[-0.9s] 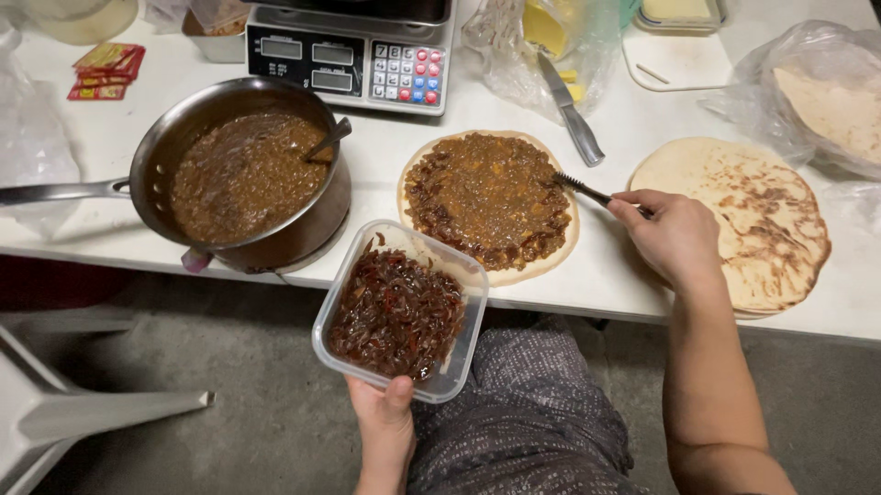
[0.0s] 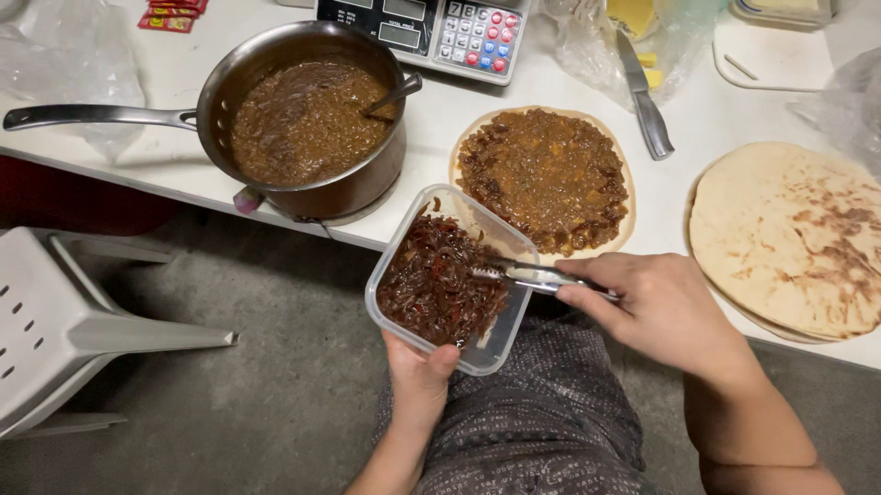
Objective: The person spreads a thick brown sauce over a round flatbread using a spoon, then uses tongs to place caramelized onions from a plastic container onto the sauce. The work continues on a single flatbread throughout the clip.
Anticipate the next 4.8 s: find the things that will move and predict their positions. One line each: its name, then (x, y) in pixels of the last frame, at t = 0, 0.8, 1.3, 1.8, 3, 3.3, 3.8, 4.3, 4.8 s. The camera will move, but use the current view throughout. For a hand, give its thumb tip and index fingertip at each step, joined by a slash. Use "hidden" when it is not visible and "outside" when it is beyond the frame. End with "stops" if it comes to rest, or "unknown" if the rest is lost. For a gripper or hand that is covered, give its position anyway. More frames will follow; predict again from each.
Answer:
clear plastic container of caramelized onions: (452, 279) (442, 280) (438, 280) (431, 281) (429, 282) (437, 282) (447, 280) stops
metal tongs: (545, 279) (667, 187) (668, 194) (658, 184) (647, 196) (642, 193) (558, 280) (525, 280) (622, 203)
left hand: (452, 352)/(407, 283) (445, 350)/(402, 286) (439, 348)/(399, 288) (433, 344)/(393, 291) (429, 350)/(397, 295) (438, 347)/(404, 290) stops
right hand: (563, 294)/(565, 270) (684, 202)/(687, 191) (679, 202)/(687, 201) (666, 195)/(670, 191) (659, 207)/(666, 202) (660, 205)/(666, 198) (584, 296)/(581, 257) (556, 294)/(548, 268) (658, 227)/(653, 207)

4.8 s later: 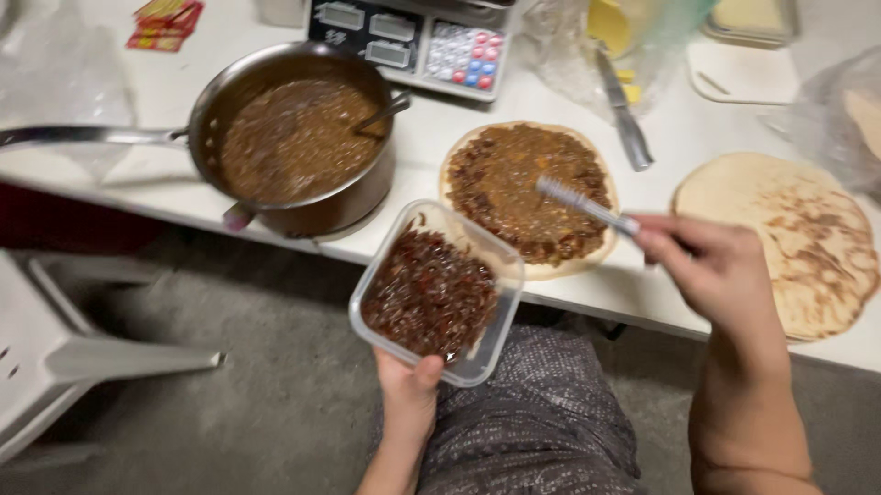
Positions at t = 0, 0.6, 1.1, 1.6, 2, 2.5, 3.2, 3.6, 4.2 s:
metal tongs: (606, 214) (627, 186) (631, 188) (629, 188) (550, 256) (518, 263) (622, 175) (631, 170) (636, 171)
right hand: (641, 237)/(635, 217) (642, 197)/(648, 191) (642, 199)/(650, 192) (644, 201)/(653, 193) (589, 271)/(581, 247) (544, 276)/(536, 255) (636, 187)/(642, 179) (642, 185)/(650, 178) (645, 188)/(654, 178)

